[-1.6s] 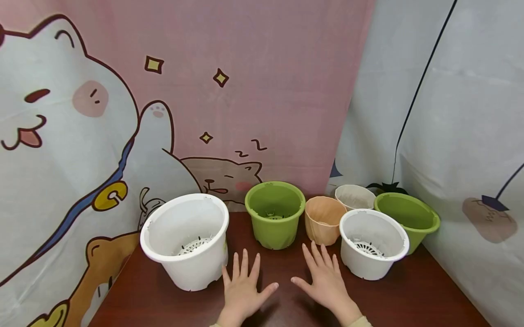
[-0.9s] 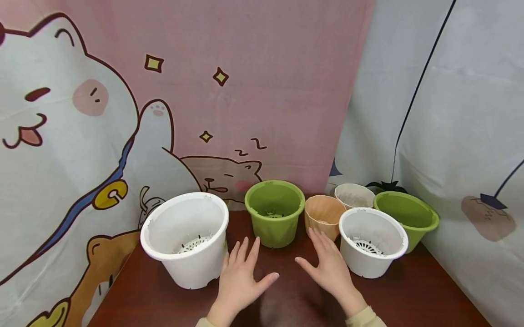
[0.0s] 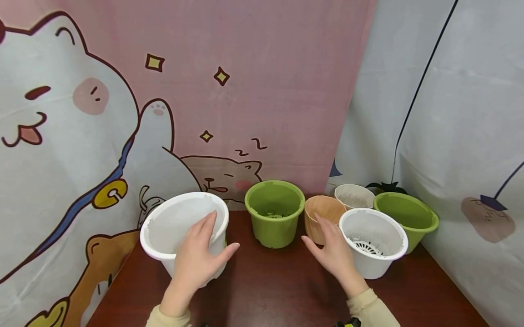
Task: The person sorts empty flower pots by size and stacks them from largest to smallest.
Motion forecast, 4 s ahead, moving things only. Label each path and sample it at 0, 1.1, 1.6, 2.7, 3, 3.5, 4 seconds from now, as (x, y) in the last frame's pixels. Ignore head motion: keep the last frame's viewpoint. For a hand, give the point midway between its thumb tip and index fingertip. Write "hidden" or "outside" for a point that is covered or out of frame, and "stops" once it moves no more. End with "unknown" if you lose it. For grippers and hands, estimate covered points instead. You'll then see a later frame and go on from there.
left hand: (232, 229) (160, 221) (149, 223) (151, 226) stops
right hand: (316, 227) (315, 213) (316, 212) (314, 204) (313, 202) (309, 201) (305, 202)

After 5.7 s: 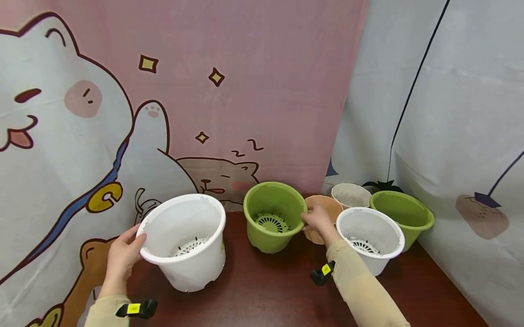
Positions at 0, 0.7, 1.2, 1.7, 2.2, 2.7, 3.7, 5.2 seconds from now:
green plastic flower pot: (274, 216) (272, 216) (262, 198) (259, 179) (242, 171) (217, 179) (187, 200) (180, 220)
right hand: (309, 214) (308, 211) (302, 191) (302, 175) (287, 167) (263, 171) (234, 186) (221, 205)

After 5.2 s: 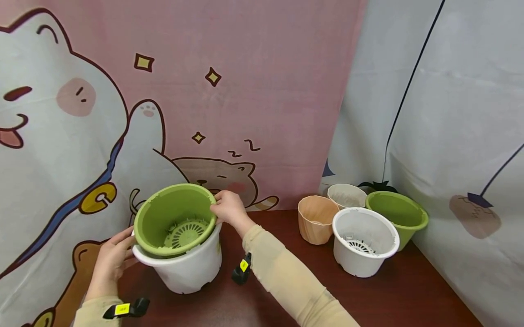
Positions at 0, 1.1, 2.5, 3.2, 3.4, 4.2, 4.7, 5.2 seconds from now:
right hand: (217, 206) (215, 205) (214, 208) (217, 211) (223, 211) (253, 211) (273, 213) (290, 219)

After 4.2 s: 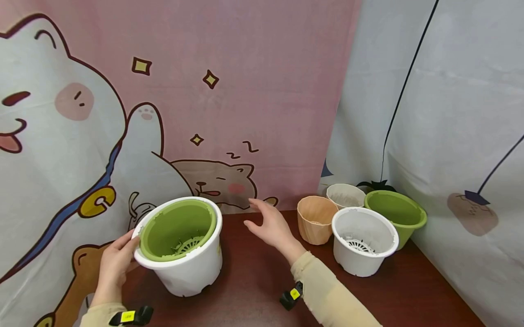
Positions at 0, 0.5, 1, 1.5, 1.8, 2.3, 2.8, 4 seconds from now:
right hand: (252, 212) (272, 213) (289, 219) (318, 224) (335, 223) (370, 219) (396, 217) (402, 230)

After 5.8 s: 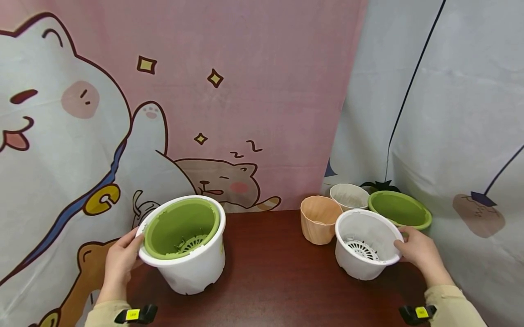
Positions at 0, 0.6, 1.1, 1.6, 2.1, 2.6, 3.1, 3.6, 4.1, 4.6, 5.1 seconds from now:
medium white plastic flower pot: (367, 243) (359, 244) (346, 246) (333, 243) (319, 237) (307, 231) (293, 220) (280, 211) (267, 203) (254, 197) (242, 193)
right hand: (406, 237) (394, 236) (379, 235) (364, 231) (351, 223) (338, 216) (325, 206) (312, 197) (300, 190) (288, 183) (278, 178)

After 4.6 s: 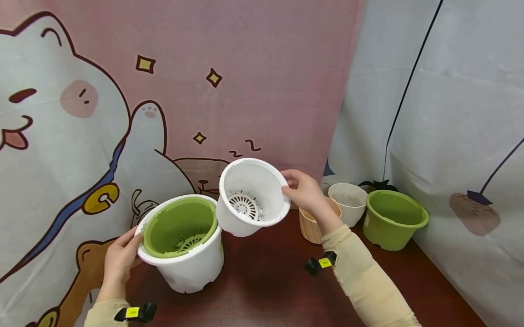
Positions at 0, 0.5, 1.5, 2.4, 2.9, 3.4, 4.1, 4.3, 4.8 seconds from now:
medium white plastic flower pot: (252, 196) (240, 192) (213, 185) (188, 191) (182, 201) (179, 209) (180, 214) (181, 215) (181, 218)
right hand: (286, 182) (276, 177) (251, 168) (228, 172) (221, 181) (218, 188) (216, 195) (216, 197) (216, 203)

